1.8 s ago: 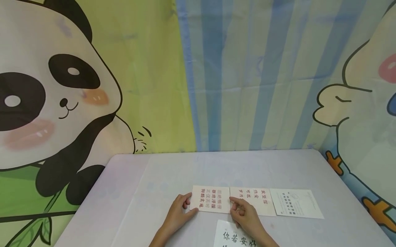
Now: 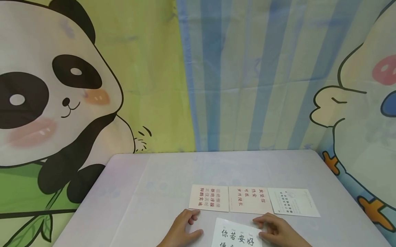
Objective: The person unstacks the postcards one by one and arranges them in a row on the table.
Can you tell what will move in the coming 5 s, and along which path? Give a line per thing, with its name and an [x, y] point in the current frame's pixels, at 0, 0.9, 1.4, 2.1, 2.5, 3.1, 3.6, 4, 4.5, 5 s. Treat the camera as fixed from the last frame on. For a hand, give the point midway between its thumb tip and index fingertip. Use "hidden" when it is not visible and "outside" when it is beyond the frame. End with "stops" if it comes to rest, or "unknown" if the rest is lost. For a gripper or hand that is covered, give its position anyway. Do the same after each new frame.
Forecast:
white postcard with large black calligraphy: [236, 238] [236, 240] [236, 236] [232, 234] [228, 229] [222, 218] [216, 212] [209, 208] [201, 203] [193, 199]
left hand: [200, 224] [213, 242] [214, 239] [211, 235] [208, 227] [203, 219] [197, 214] [190, 211] [181, 208] [174, 205]
right hand: [255, 230] [256, 236] [259, 237] [254, 229] [253, 223] [244, 215] [235, 215] [228, 215] [218, 211] [210, 208]

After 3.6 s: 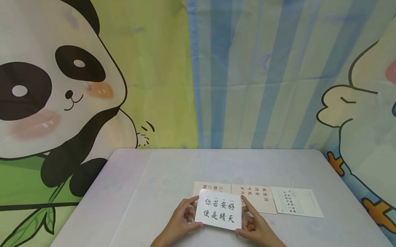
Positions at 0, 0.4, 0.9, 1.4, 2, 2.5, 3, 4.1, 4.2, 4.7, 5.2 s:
white postcard with large black calligraphy: [219, 210] [212, 206] [204, 200] [196, 196] [185, 193] [180, 191] [176, 190] stops
left hand: [200, 212] [193, 209] [184, 205] [176, 202] [166, 200] [162, 198] [158, 198] stops
right hand: [238, 214] [231, 213] [221, 209] [213, 206] [201, 203] [196, 201] [191, 201] stops

